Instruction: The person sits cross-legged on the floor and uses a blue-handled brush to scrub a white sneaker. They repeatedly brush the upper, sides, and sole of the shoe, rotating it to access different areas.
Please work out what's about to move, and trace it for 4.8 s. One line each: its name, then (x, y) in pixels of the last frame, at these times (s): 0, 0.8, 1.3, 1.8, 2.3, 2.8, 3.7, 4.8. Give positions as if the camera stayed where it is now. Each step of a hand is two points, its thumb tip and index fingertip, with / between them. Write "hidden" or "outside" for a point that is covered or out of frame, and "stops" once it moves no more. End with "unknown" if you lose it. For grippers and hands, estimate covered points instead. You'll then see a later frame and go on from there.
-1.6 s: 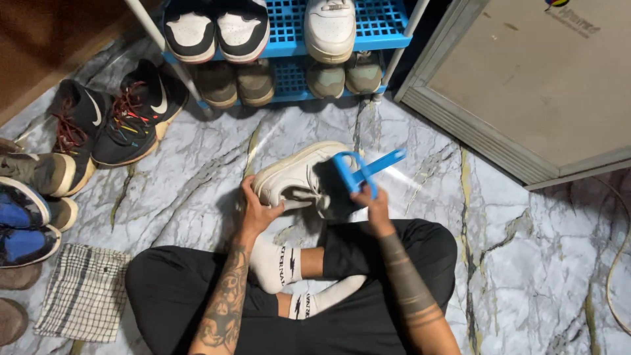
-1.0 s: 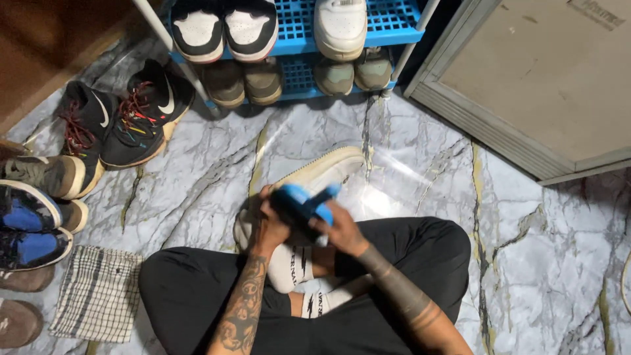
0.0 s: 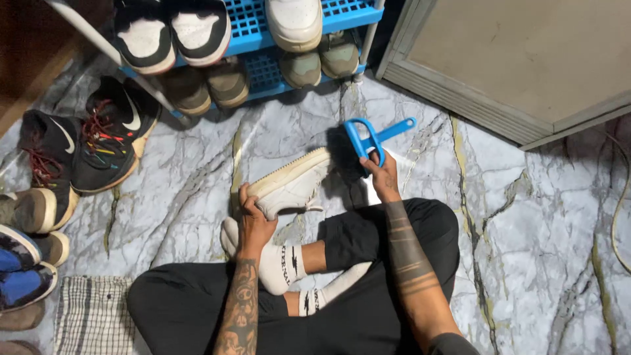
white sneaker: (290, 183) (285, 184) (285, 191) (303, 171) (300, 177) (291, 181) (291, 177) (297, 176)
blue hand brush with black bristles: (363, 144) (339, 154) (312, 165) (281, 192) (262, 208) (257, 214) (358, 135) (352, 135)
left hand: (274, 213)/(258, 201) (277, 214)/(259, 201) (277, 214)/(262, 207) (272, 218)/(268, 208) (271, 223)/(268, 218) (277, 218)/(253, 199) (279, 214)/(254, 185) (283, 207)/(256, 179)
right hand: (361, 158)/(373, 162) (341, 175)/(347, 178) (318, 183)/(322, 183) (304, 206)/(304, 191) (285, 222)/(282, 205) (286, 226)/(282, 222) (351, 154)/(350, 161) (348, 155)/(357, 154)

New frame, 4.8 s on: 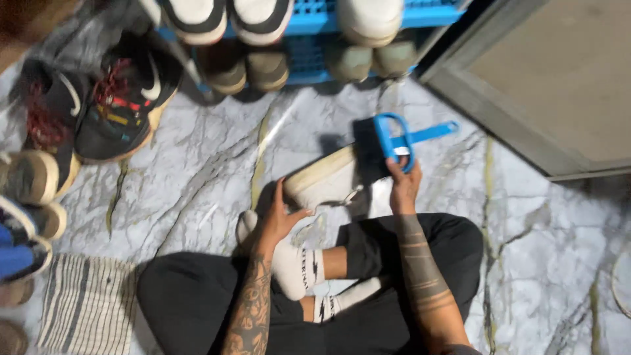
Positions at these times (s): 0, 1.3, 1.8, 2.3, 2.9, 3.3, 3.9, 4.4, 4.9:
white sneaker: (329, 179) (356, 192) (349, 175) (316, 220) (334, 195) (316, 196) (327, 194) (318, 191) (333, 179)
blue hand brush with black bristles: (392, 144) (437, 164) (440, 157) (439, 161) (425, 162) (336, 166) (396, 164) (365, 162) (297, 191)
left hand: (312, 211)/(283, 176) (306, 191)/(294, 151) (348, 157)/(346, 128) (268, 191)/(226, 195) (283, 211)/(250, 178) (275, 211)/(265, 188) (285, 219)/(268, 194) (288, 217)/(271, 192) (273, 222)/(266, 204)
right hand: (385, 165)/(395, 165) (424, 179)/(435, 187) (430, 172)/(438, 180) (428, 171)/(436, 178) (406, 180)/(412, 182) (342, 192)/(344, 190) (388, 178)/(389, 180) (364, 184)/(365, 184) (312, 208)/(319, 197)

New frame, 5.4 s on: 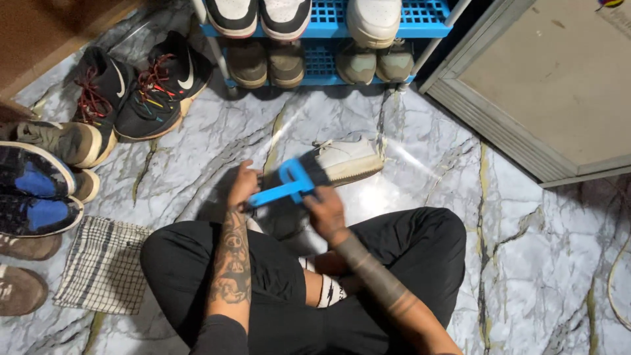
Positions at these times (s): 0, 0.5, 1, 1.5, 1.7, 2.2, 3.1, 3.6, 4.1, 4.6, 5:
white sneaker: (335, 166) (331, 167) (331, 167) (342, 165) (345, 164) (337, 178) (348, 175) (344, 180) (346, 178) (348, 179) (340, 181)
blue hand brush with black bristles: (294, 182) (286, 190) (274, 206) (433, 162) (330, 169) (364, 162) (433, 156) (411, 152) (414, 151) (416, 155) (378, 164)
left hand: (254, 171)/(252, 162) (230, 149)/(234, 148) (201, 152)/(204, 150) (312, 186)/(306, 164) (310, 180)/(299, 168) (313, 197)/(305, 176) (316, 204)/(308, 176) (320, 215)/(313, 176) (322, 216)/(316, 177) (319, 210)/(312, 175) (320, 207)/(312, 170)
right hand: (314, 200)/(313, 201) (301, 204)/(302, 206) (286, 225)/(289, 207) (416, 175)/(425, 176) (351, 192)/(355, 182) (373, 185)/(373, 182) (410, 165)/(415, 174) (407, 165)/(416, 169) (410, 168)/(418, 170) (405, 166)/(413, 173) (384, 179)/(385, 181)

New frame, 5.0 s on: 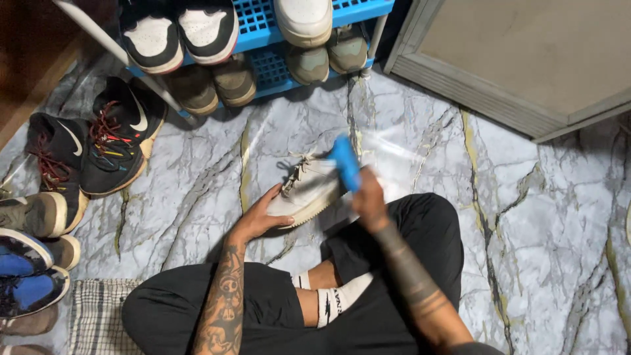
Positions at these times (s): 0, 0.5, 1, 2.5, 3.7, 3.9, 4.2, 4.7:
white sneaker: (309, 191) (319, 170) (317, 170) (317, 169) (311, 170) (304, 172) (301, 176) (294, 179)
blue hand brush with black bristles: (344, 165) (302, 190) (284, 205) (294, 188) (272, 200) (297, 178) (371, 148) (333, 161)
left hand: (294, 222)/(281, 183) (285, 210)/(279, 186) (283, 207)/(279, 188) (273, 200)/(271, 186) (247, 208)/(251, 196) (244, 213)/(253, 201) (242, 212)/(251, 198) (192, 221)/(198, 197)
right hand: (354, 179)/(355, 181) (321, 204)/(327, 198) (308, 215)/(311, 204) (323, 199)/(322, 198) (301, 217)/(299, 206) (310, 192)/(315, 190) (365, 170)/(372, 170) (334, 192)/(337, 184)

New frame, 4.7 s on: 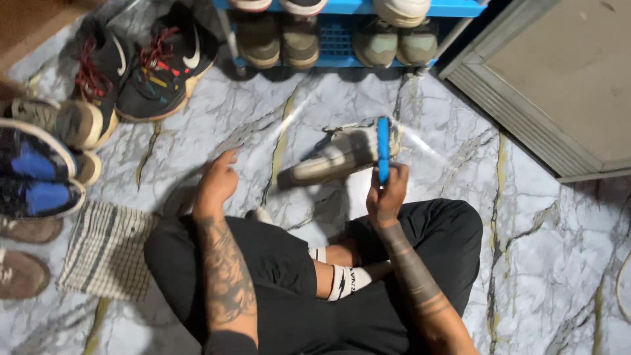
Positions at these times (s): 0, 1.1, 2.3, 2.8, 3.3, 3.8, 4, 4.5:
white sneaker: (336, 158) (357, 154) (354, 157) (355, 159) (354, 165) (344, 153) (331, 135) (368, 157)
blue hand brush with black bristles: (380, 150) (316, 174) (326, 177) (377, 158) (442, 152) (432, 150) (458, 164) (433, 153)
left hand: (227, 173)/(237, 152) (272, 181)/(283, 165) (302, 180)/(302, 169) (305, 175)/(318, 150) (291, 165)/(311, 152) (282, 174)/(290, 156) (278, 168)/(280, 148) (367, 213)/(373, 199)
right hand: (372, 180)/(377, 173) (335, 194)/(339, 177) (342, 196)/(347, 190) (385, 185)/(384, 177) (421, 172)/(425, 177) (415, 166)/(422, 171) (440, 173)/(451, 181) (421, 165)/(429, 174)

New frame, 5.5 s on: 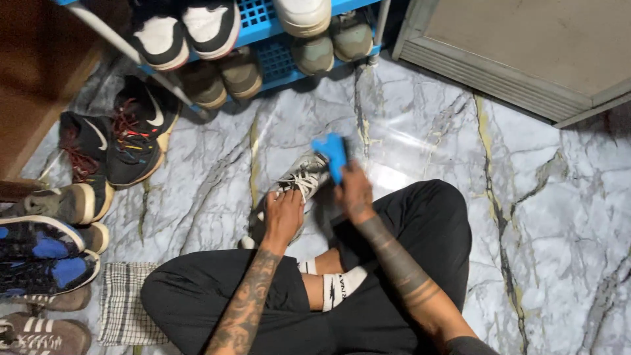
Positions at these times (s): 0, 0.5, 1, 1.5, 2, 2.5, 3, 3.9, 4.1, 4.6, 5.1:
white sneaker: (301, 183) (299, 174) (310, 178) (304, 180) (303, 185) (302, 192) (302, 192) (301, 177) (296, 178) (304, 185) (291, 205)
blue hand brush with black bristles: (332, 157) (339, 145) (364, 142) (364, 138) (353, 145) (394, 140) (371, 136) (392, 134) (346, 159) (361, 152) (350, 152)
left hand: (301, 207)/(300, 199) (294, 221)/(288, 208) (289, 222)/(288, 211) (288, 225)/(264, 196) (275, 207)/(269, 188) (291, 225)/(271, 201) (286, 216)/(265, 214) (267, 191)/(253, 187) (270, 188)/(255, 184) (263, 174)/(258, 164) (259, 174)/(257, 164)
right hand: (340, 188)/(341, 175) (347, 167)/(351, 156) (361, 172)/(360, 163) (361, 163)/(366, 157) (352, 168)/(358, 166) (375, 157)/(380, 162) (364, 159)/(370, 157) (382, 153)/(391, 155) (354, 166)/(366, 166) (357, 170)/(367, 173) (342, 175)/(351, 172)

